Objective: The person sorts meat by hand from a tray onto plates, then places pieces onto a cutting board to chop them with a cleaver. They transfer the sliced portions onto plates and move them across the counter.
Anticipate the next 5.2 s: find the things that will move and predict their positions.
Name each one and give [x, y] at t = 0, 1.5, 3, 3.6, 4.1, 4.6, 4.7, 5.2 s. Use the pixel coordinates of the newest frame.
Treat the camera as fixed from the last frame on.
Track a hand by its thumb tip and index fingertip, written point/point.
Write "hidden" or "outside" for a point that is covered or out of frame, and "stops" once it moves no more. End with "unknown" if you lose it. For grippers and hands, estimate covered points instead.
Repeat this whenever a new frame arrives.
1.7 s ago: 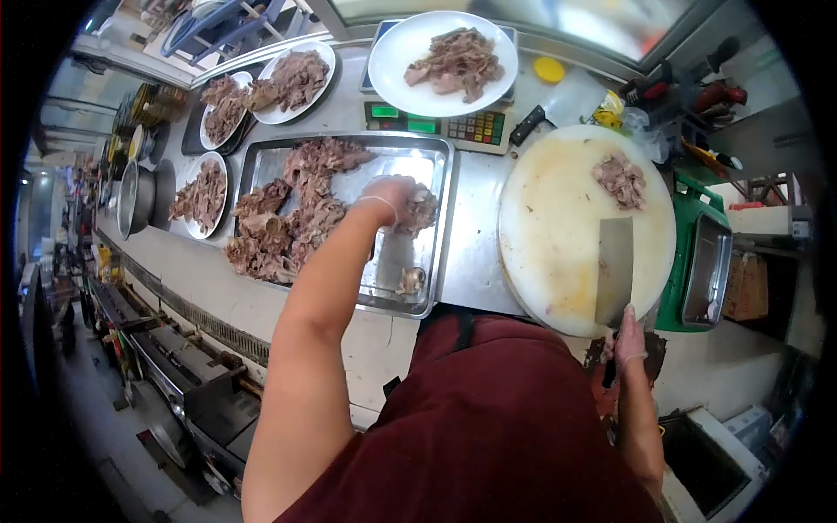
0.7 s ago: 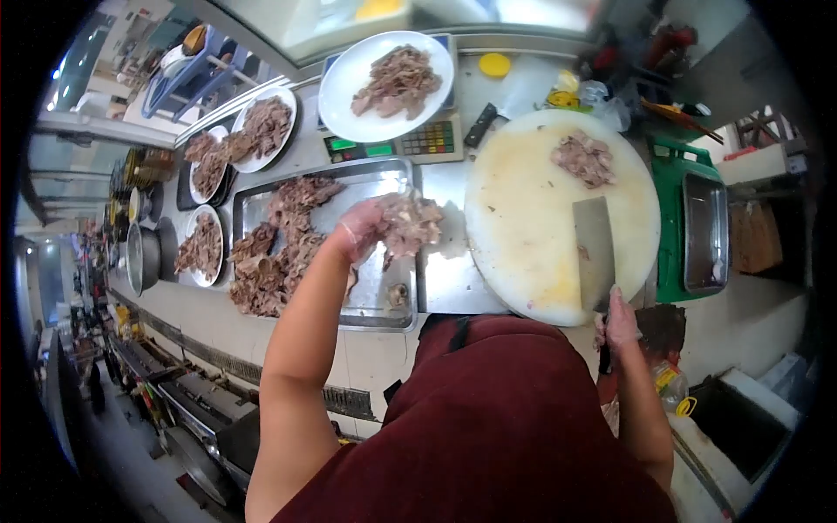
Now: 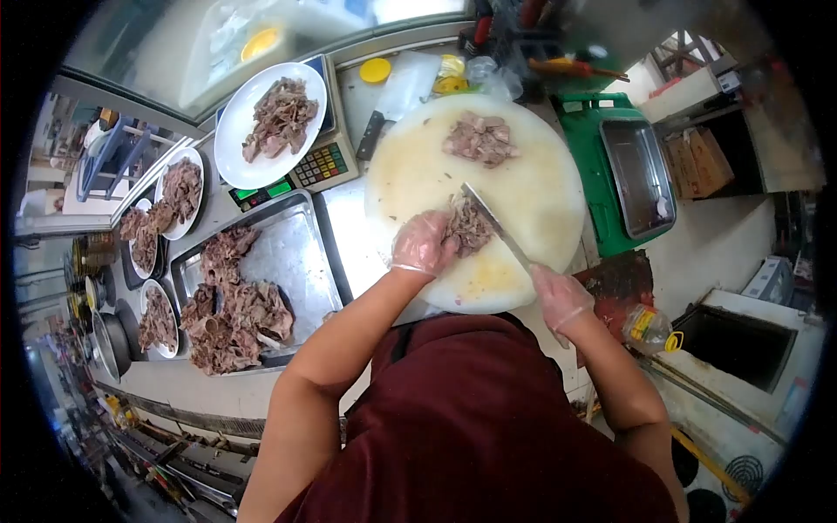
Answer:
steel cleaver with dark handle: [501, 231] [465, 225] [443, 230] [435, 235] [426, 233] [418, 230] [431, 227] [432, 234]
left hand: [449, 241]/[450, 215] [440, 248]/[441, 228] [438, 259]/[424, 256] [441, 262]/[428, 262] [439, 261]/[430, 264] [438, 258]/[431, 256] [434, 258]/[429, 256] [435, 253]/[424, 255]
right hand: [536, 270]/[534, 268] [498, 251]/[506, 266] [476, 260]/[485, 273] [468, 266]/[478, 276] [467, 275]/[475, 282] [451, 259]/[469, 276] [460, 258]/[472, 273] [471, 267]/[482, 280]

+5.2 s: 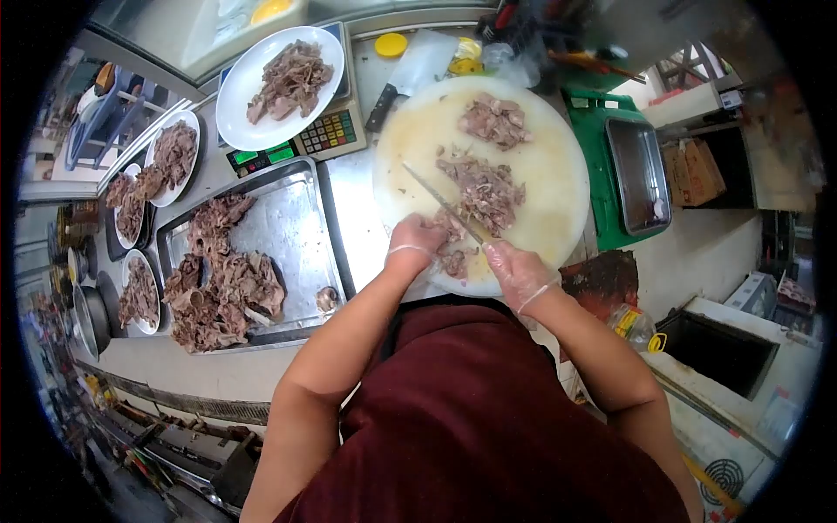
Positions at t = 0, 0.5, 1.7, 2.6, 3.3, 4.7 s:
steel cleaver with dark handle: [447, 208] [445, 199] [554, 218] [506, 258] [469, 218] [548, 212]
chunk of cooked meat: [476, 203] [475, 200] [481, 200] [491, 194] [429, 159] [287, 87]
left hand: [443, 230]/[430, 232] [444, 228]/[437, 238] [475, 188]/[451, 144] [506, 221]/[498, 181] [451, 174]/[426, 131] [437, 181]/[434, 137]
right hand: [489, 243]/[493, 259] [484, 238]/[494, 254] [580, 239]/[554, 263] [532, 254]/[514, 281] [499, 203]/[481, 242] [578, 230]/[555, 262]

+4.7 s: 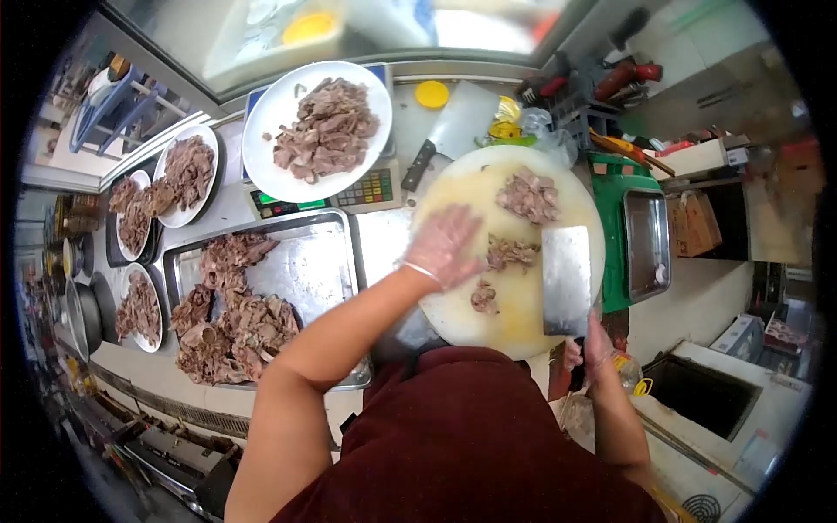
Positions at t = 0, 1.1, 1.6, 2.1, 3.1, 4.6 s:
steel cleaver with dark handle: [566, 288] [460, 273] [412, 167] [464, 204] [560, 309] [578, 298]
small pile of sliced meat: [528, 196] [528, 196] [528, 196] [528, 196] [539, 201] [569, 252]
left hand: [476, 260]/[478, 216] [455, 230]/[435, 197] [354, 137]/[353, 101] [342, 111]/[325, 86] [536, 224]/[545, 185] [598, 268]/[599, 227]
right hand: [592, 307]/[567, 334] [484, 261]/[477, 305] [453, 176]/[432, 219] [503, 224]/[469, 252] [574, 343]/[562, 363] [605, 294]/[579, 314]

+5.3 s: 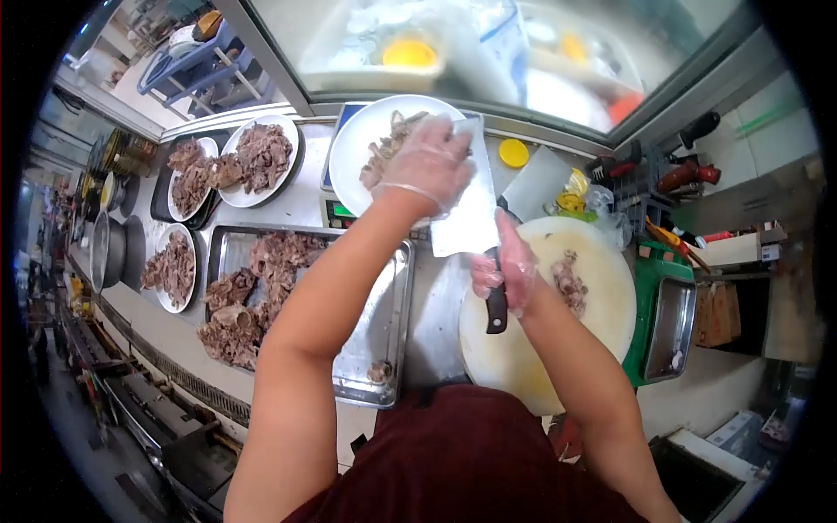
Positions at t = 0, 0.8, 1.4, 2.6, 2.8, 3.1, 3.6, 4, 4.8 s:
steel cleaver with dark handle: [467, 212] [584, 283] [609, 369] stops
small pile of sliced meat: [438, 160] [419, 155] hidden hidden hidden hidden hidden hidden hidden
left hand: [471, 169]/[464, 131] [392, 159]/[381, 141] [553, 290]/[567, 266] [546, 309]/[543, 301] [540, 329]/[536, 322] [528, 346]/[524, 340] [518, 171]/[502, 171] [456, 122]/[452, 113] [441, 96]/[426, 102]
right hand: [501, 213]/[495, 260] [603, 318]/[567, 332] [617, 392]/[591, 400] stops

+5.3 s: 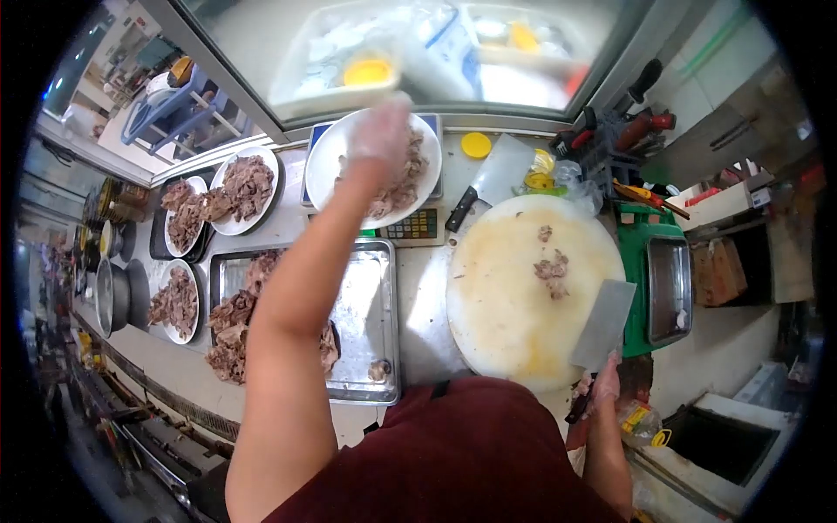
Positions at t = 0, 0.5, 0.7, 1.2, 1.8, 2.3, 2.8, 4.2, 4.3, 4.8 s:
left hand: [397, 127]/[400, 112] [491, 329]/[485, 315] [451, 306]/[446, 298] [361, 217]/[363, 219] [338, 185]/[336, 179] [342, 189]/[333, 187] [333, 190]/[333, 185] [339, 205]/[314, 197] [353, 199]/[334, 176] [500, 278]/[508, 271]

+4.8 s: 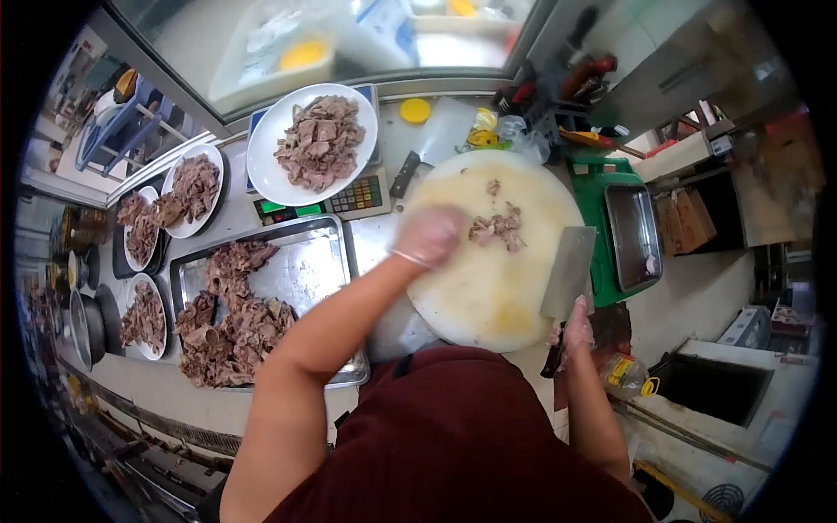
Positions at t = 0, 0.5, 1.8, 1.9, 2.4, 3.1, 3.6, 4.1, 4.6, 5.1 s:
steel cleaver with dark handle: [568, 280] [570, 280] [567, 276] [565, 275] [565, 273] [544, 259] [513, 280] [496, 290] stops
white plate of sliced meat: [313, 144] [313, 144] [313, 144] [313, 144] [311, 143] [251, 214] [165, 395] [144, 413] [129, 357] [125, 319]
left hand: [450, 235]/[457, 227] [494, 240]/[496, 228] [321, 222]/[321, 225] [352, 232]/[354, 233] [311, 192]/[317, 186] [251, 294]/[254, 277] [195, 443]/[193, 437] [168, 446]/[167, 440] [142, 388]/[143, 380] [132, 350]/[138, 348]
right hand: [583, 297]/[559, 315] [583, 298]/[560, 316] [585, 293]/[558, 315] [582, 291]/[557, 312] [580, 290]/[559, 307] [529, 299]/[551, 282] [466, 309]/[483, 283] [163, 388]/[163, 380] [166, 357]/[168, 352] [173, 364]/[175, 360]

